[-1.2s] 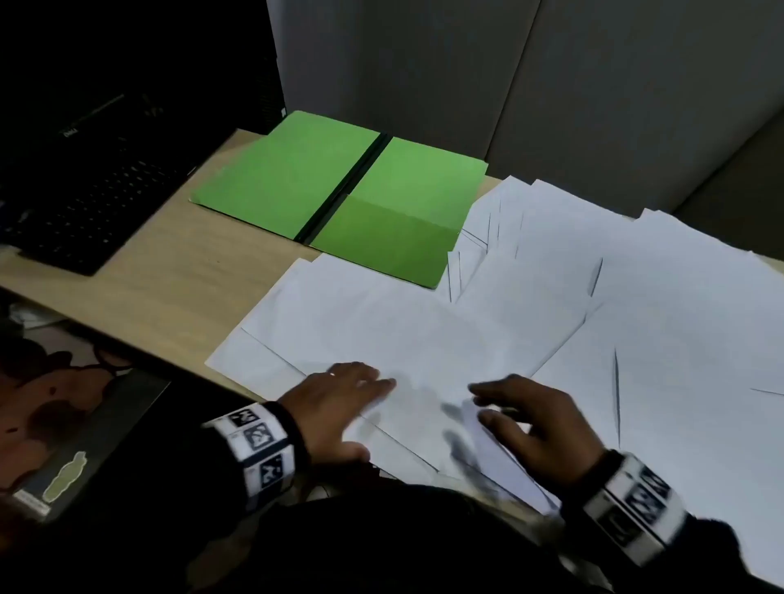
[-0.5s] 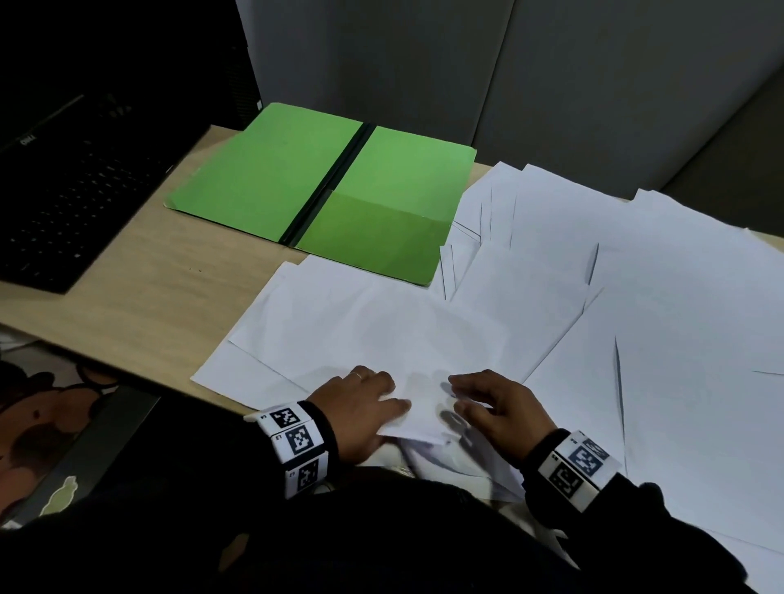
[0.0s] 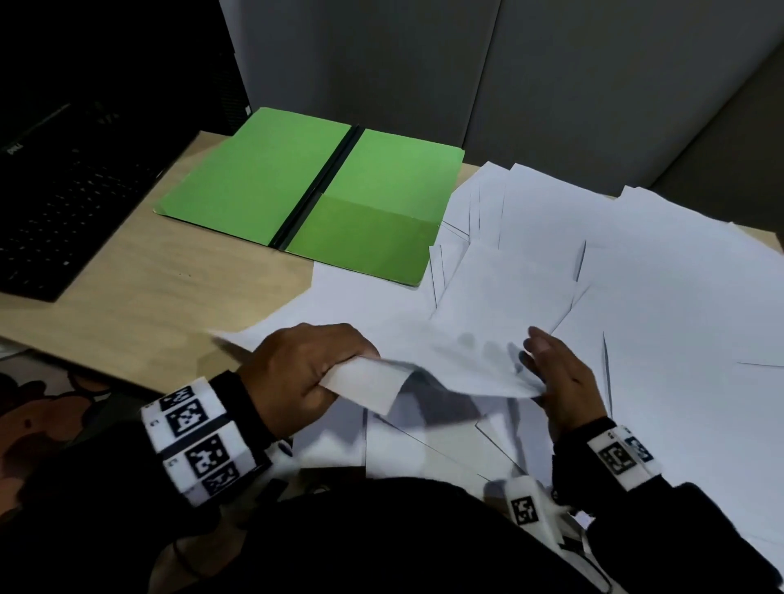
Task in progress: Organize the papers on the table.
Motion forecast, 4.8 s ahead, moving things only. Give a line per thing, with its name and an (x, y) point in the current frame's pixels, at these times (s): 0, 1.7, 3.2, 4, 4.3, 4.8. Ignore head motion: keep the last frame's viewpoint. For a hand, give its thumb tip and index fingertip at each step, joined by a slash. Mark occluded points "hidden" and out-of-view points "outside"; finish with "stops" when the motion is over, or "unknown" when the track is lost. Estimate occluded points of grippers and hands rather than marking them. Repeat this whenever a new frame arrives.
stack of white papers: (398, 358) (558, 416) (520, 400) (502, 393) (488, 382) (529, 223)
white paper sheet: hidden (349, 329) (289, 130) hidden hidden hidden
left hand: (343, 370)/(380, 364) (362, 440)/(374, 441) (109, 27)/(132, 32) (405, 470)/(420, 475) (439, 491)/(446, 459) (408, 266)/(411, 250)
right hand: (534, 336)/(523, 330) (607, 435)/(606, 432) (563, 433)/(568, 438) (589, 379)/(581, 371) (523, 420)/(524, 413) (560, 349)/(565, 347)

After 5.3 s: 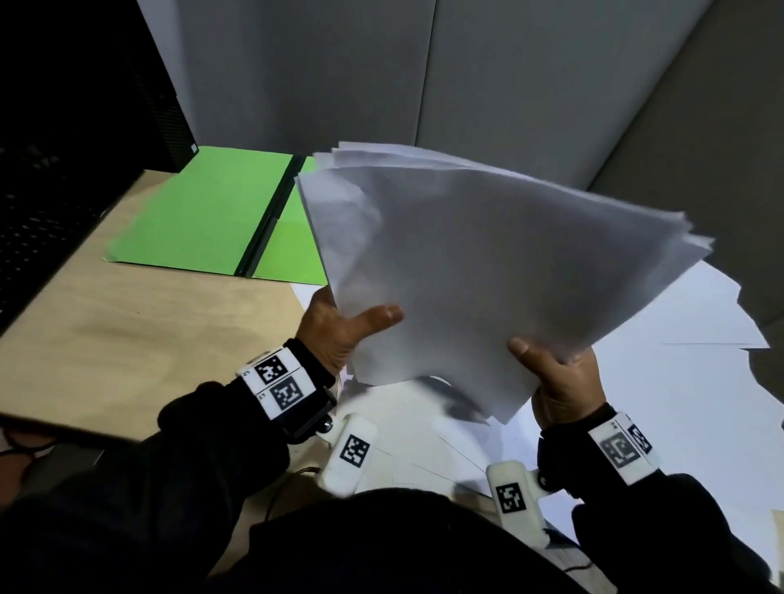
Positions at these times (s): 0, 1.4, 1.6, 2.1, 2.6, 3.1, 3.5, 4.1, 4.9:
stack of white papers: (472, 276) (521, 400) (526, 400) (537, 417) (521, 397) (512, 399) (514, 401) (517, 399) (513, 391)
few white paper sheets: hidden (438, 321) (422, 317) (428, 295) hidden hidden hidden hidden hidden
few white paper sheets: hidden hidden hidden hidden (405, 301) (405, 301) (421, 303) (351, 259) hidden
left hand: (393, 313)/(383, 280) (409, 365)/(387, 331) (380, 328)/(368, 318) (364, 312)/(367, 308) (436, 374)/(440, 339) (412, 318)/(370, 295) (433, 340)/(416, 336) (320, 271)/(307, 272) (446, 352)/(435, 329)
right hand: (500, 350)/(515, 323) (556, 444)/(562, 443) (559, 445)/(565, 442) (560, 435)/(564, 441) (561, 419)/(555, 423) (558, 439)/(562, 433) (560, 439)/(562, 432) (556, 439)/(558, 432) (582, 399)/(560, 415)

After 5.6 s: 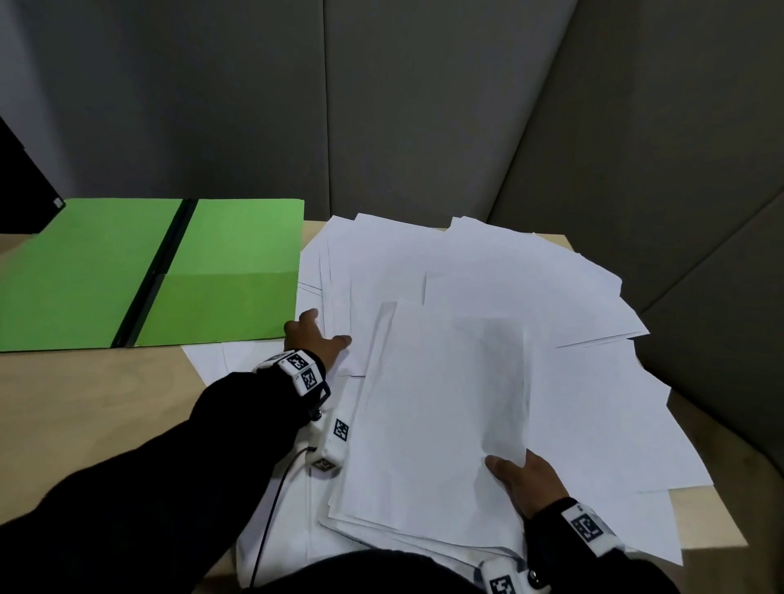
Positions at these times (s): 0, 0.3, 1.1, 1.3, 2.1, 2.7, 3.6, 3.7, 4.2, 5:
few white paper sheets: (374, 269) (371, 272) (318, 220) (262, 206) hidden hidden hidden hidden hidden hidden
loose bunch of white sheets: hidden hidden (293, 397) (293, 397) (293, 397) (293, 397) (289, 394) (288, 391) (283, 397) (275, 407)
left hand: (348, 337)/(315, 312) (363, 328)/(327, 312) (276, 293)/(262, 290) (240, 293)/(226, 291) (361, 439)/(352, 427) (284, 397)/(245, 368) (259, 380)/(183, 351) (260, 366)/(189, 346) unknown
right hand: (481, 456)/(486, 450) (482, 458)/(486, 451) (486, 460)/(487, 452) (489, 460)/(488, 452) (485, 434)/(482, 449) (490, 465)/(488, 460) (482, 463)/(486, 460) stops

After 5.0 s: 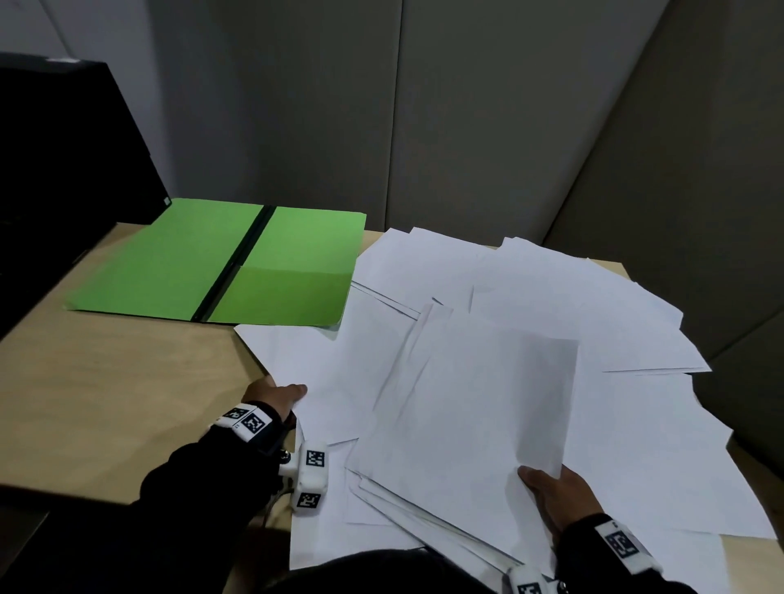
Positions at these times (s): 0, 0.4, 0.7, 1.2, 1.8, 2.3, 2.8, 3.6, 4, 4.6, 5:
stack of white papers: (469, 429) (474, 430) (474, 433) (458, 425) (436, 413) (372, 403) (335, 383) (422, 404) (455, 430) (491, 431) (489, 448)
open green folder: (234, 263) (219, 266) stops
loose bunch of white sheets: (331, 380) (288, 410) (243, 433) (203, 450) (143, 474) (110, 514) (66, 517) (318, 387) (376, 395) (362, 358) (404, 300)
left hand: (302, 387)/(291, 393) (239, 427)/(234, 422) (174, 471)/(174, 462) unknown

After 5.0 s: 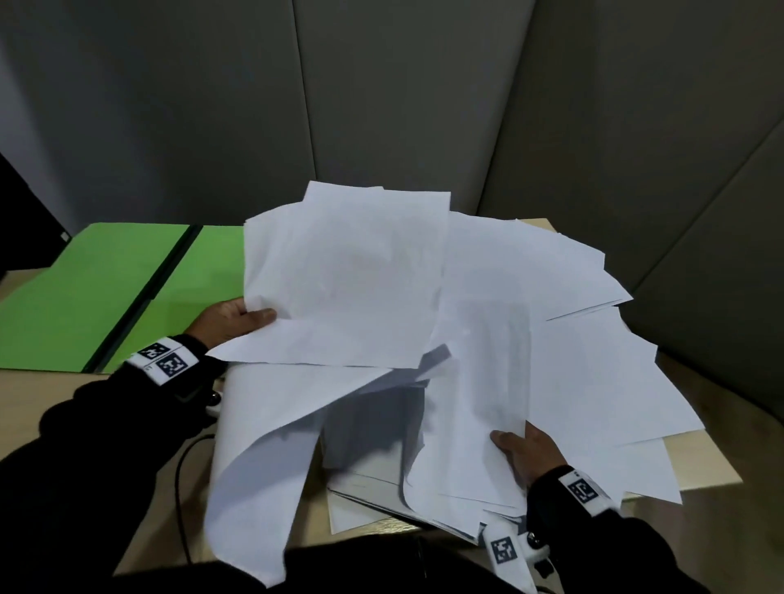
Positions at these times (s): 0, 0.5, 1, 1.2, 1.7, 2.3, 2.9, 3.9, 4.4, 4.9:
stack of white papers: (459, 416) (449, 422) (447, 406) (447, 402) (441, 409) (435, 401) (454, 391) hidden hidden (475, 406)
loose bunch of white sheets: (343, 294) (412, 334) (385, 436) (327, 424) (325, 311) hidden hidden hidden hidden hidden
few white paper sheets: hidden (343, 251) (343, 251) (343, 251) (343, 251) (343, 251) (343, 251) hidden hidden (361, 243)
left hand: (268, 315)/(273, 314) (343, 325)/(346, 333) (388, 371)/(357, 375) (354, 355)/(325, 357) (284, 305)/(292, 306) (380, 345)/(383, 324) (369, 324)/(360, 314) unknown
right hand: (494, 437)/(489, 422) (502, 432)/(495, 426) (491, 414)/(507, 420) (489, 431)/(494, 429) (488, 428)/(492, 426) (507, 390)/(492, 404) (500, 435)/(501, 431) unknown

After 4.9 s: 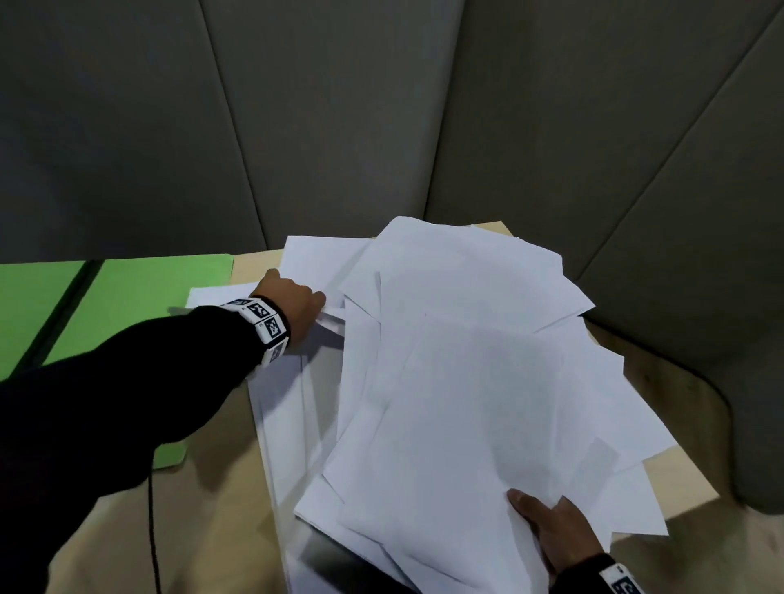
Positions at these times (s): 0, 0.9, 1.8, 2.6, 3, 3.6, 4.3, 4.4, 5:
stack of white papers: (451, 453) (439, 473) (445, 455) (468, 465) (438, 455) (428, 465) (440, 363) (453, 396) (469, 403)
few white paper sheets: (300, 306) (383, 409) (417, 405) (419, 395) hidden hidden hidden hidden hidden
left hand: (309, 326)/(307, 306) (349, 437)/(358, 392) (456, 470)/(458, 410) (449, 436)/(446, 412) (435, 536)/(425, 493) (344, 461)/(342, 425) (359, 453)/(350, 408) (362, 482)/(348, 414) (362, 426)/(373, 385)
right hand: (507, 496)/(507, 485) (467, 505)/(469, 496) (474, 489)/(467, 482) (484, 495)/(482, 484) (493, 499)/(489, 488) (497, 478)/(489, 479) (514, 449)/(509, 428) (524, 448)/(523, 423) (525, 420)/(574, 385)

